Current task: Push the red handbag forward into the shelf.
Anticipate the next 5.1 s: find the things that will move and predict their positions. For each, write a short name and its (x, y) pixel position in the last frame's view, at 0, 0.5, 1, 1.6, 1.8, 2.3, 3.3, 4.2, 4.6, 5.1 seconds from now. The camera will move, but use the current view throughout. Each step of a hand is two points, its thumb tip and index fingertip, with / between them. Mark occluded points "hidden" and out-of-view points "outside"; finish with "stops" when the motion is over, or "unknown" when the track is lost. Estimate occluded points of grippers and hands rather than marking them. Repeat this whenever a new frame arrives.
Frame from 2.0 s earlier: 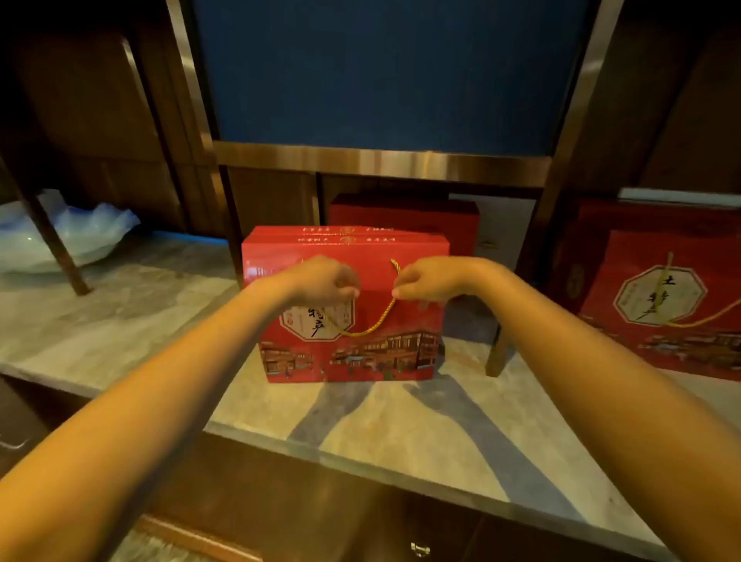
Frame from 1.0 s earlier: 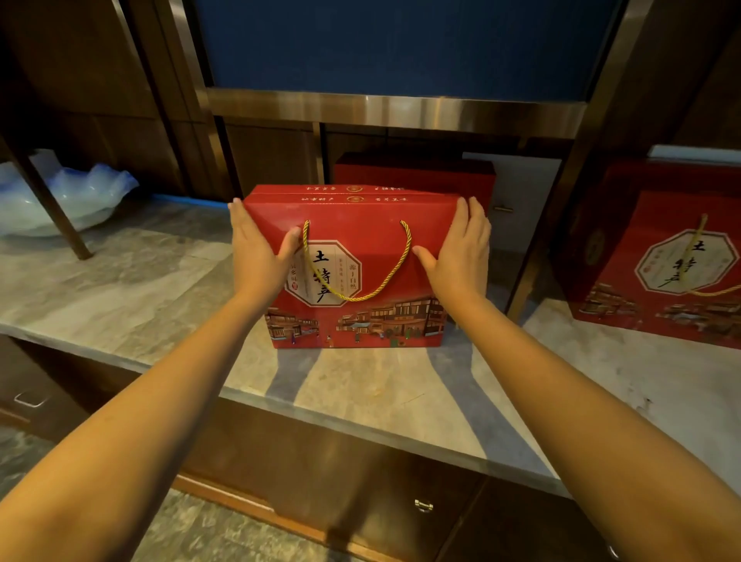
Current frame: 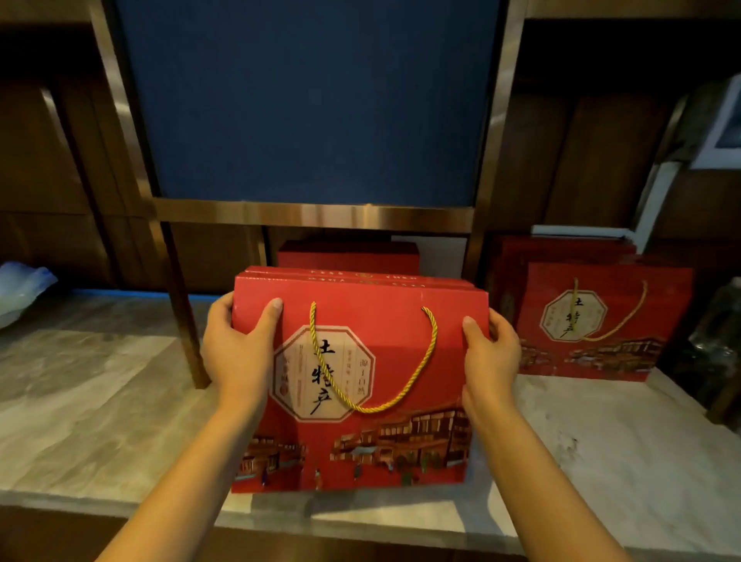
red gift box with rope handle: (357, 382) (480, 403) (613, 399) (609, 383) (601, 375) (596, 375) (592, 376) (589, 385) stops
red gift box with rope handle: (600, 319) (600, 319) (600, 319) (600, 319) (600, 319) (600, 319) (600, 319) (582, 279) (581, 285) (586, 284)
left hand: (277, 297)/(249, 289) (404, 316)/(382, 298) (563, 317)/(535, 296) (597, 323)/(568, 310) (594, 322)/(566, 309) (591, 325)/(560, 312) (574, 306)/(561, 301) (534, 249)/(506, 253) (533, 258)/(531, 264) (531, 260)/(532, 263)
right hand: (467, 314)/(476, 304) (629, 344)/(650, 331) outside outside outside outside outside (686, 253)/(693, 262) (671, 268)/(674, 274) (672, 273)/(682, 282)

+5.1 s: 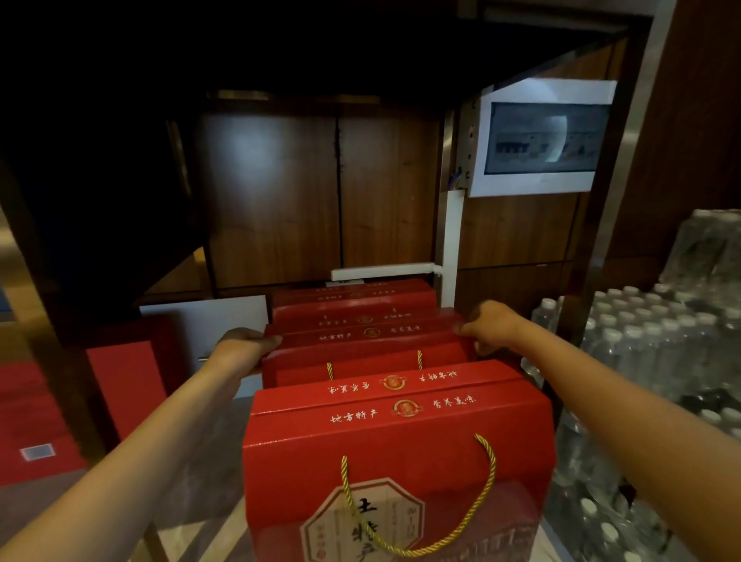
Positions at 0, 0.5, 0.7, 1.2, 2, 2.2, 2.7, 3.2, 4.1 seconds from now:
left hand: (281, 336)/(279, 342) (279, 341)/(278, 348) (280, 342)/(277, 347) (283, 347)/(278, 351) (280, 318)/(272, 323) (294, 310)/(286, 311) (302, 295)/(293, 291) (299, 298)/(286, 297) (294, 306)/(285, 313)
right hand: (453, 329)/(465, 338) (455, 333)/(467, 342) (456, 333)/(468, 343) (459, 334)/(471, 341) (458, 320)/(467, 335) (449, 309)/(462, 315) (417, 285)/(428, 292) (426, 291)/(428, 286) (433, 297)/(435, 296)

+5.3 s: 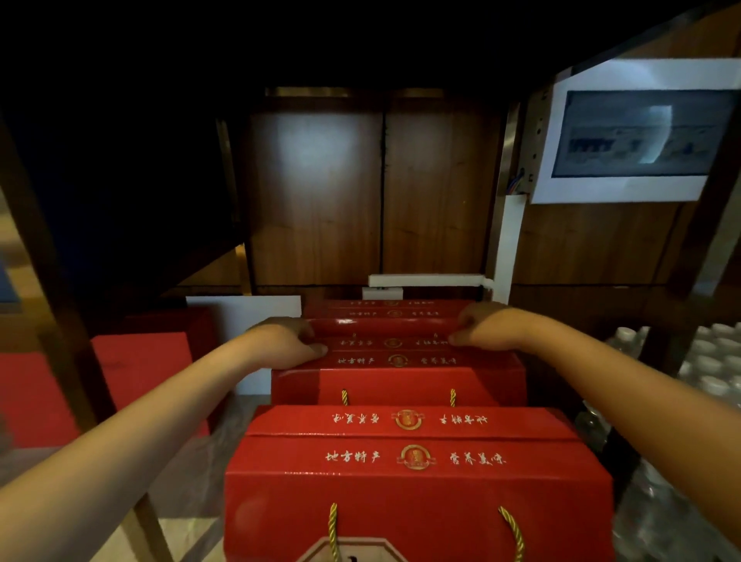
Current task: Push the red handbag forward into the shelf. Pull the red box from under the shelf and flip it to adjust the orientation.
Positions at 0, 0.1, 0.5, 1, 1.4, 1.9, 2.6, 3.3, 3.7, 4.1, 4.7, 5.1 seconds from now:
red and black tea box: (104, 382) (104, 382) (104, 382) (104, 382) (104, 382) (104, 382) (108, 378) (114, 381) (102, 397) (68, 425) outside outside
left hand: (329, 346)/(318, 338) (323, 358)/(310, 337) (276, 428)/(281, 388) outside/(47, 550) outside outside/(1, 528) (18, 429)/(4, 414) (29, 407)/(35, 399) outside/(10, 417) outside outside outside
right hand: (446, 333)/(450, 328) (432, 348)/(439, 337) (345, 412)/(347, 385) outside outside (110, 495)/(137, 498) (135, 416)/(180, 407) (166, 403)/(186, 400) (166, 428)/(179, 436) (136, 474)/(152, 477) (75, 532)/(86, 532) (55, 538)/(104, 507)

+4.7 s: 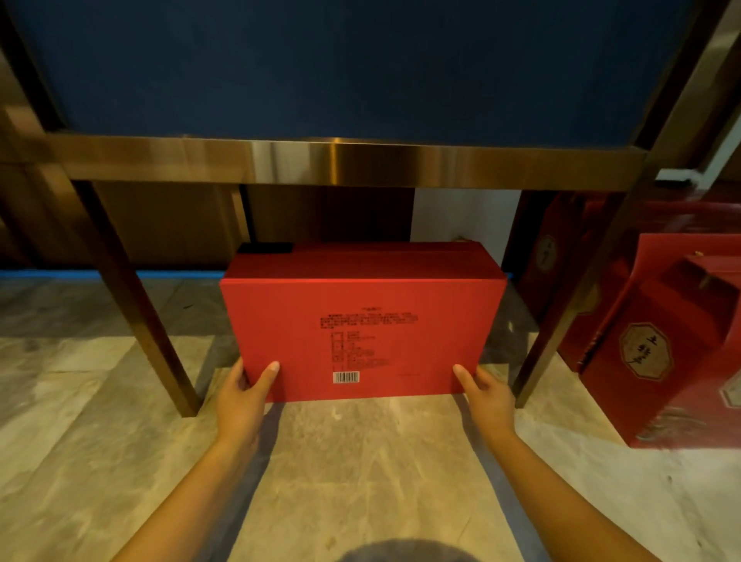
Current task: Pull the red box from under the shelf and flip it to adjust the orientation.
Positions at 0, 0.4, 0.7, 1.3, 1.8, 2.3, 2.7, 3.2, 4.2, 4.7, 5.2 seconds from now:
red and black tea box: (364, 328) (369, 343) (371, 342) (362, 400) (373, 561) outside (399, 551) (426, 533) (378, 379) (377, 366) (360, 354)
left hand: (274, 362)/(266, 347) (275, 357)/(251, 332) (272, 352)/(274, 313) (264, 424)/(199, 307) outside/(356, 479) outside outside/(251, 545) (265, 541)/(310, 474) (277, 417)/(261, 359) (258, 327)/(254, 304) (237, 331)/(258, 299)
right hand: (459, 365)/(452, 368) (460, 367)/(466, 350) (462, 351)/(468, 329) (461, 372)/(459, 355) (473, 363)/(431, 399) (474, 441)/(489, 484) (461, 393)/(461, 425) (437, 410)/(413, 379) (382, 343)/(346, 260) (380, 333)/(345, 264) (373, 328)/(343, 264)

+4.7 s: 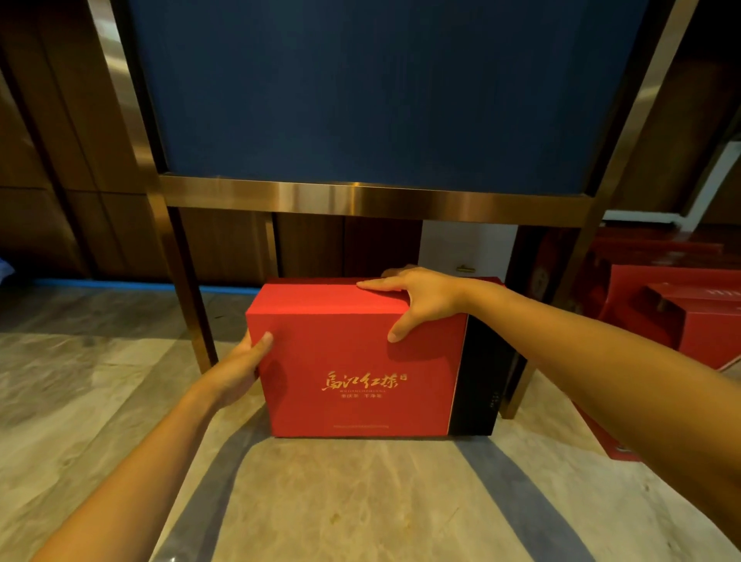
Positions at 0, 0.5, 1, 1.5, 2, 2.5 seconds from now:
red and black tea box: (380, 362) (366, 351) stops
left hand: (286, 324)/(281, 310) (273, 323)/(286, 305) (282, 319)/(293, 301) (287, 339)/(292, 330) (284, 342)/(284, 332) (285, 369)/(284, 361)
right hand: (384, 334)/(358, 279) (378, 331)/(356, 279) (381, 328)/(357, 276) (461, 343)/(496, 292) (462, 366)/(478, 347) (466, 415)/(470, 392)

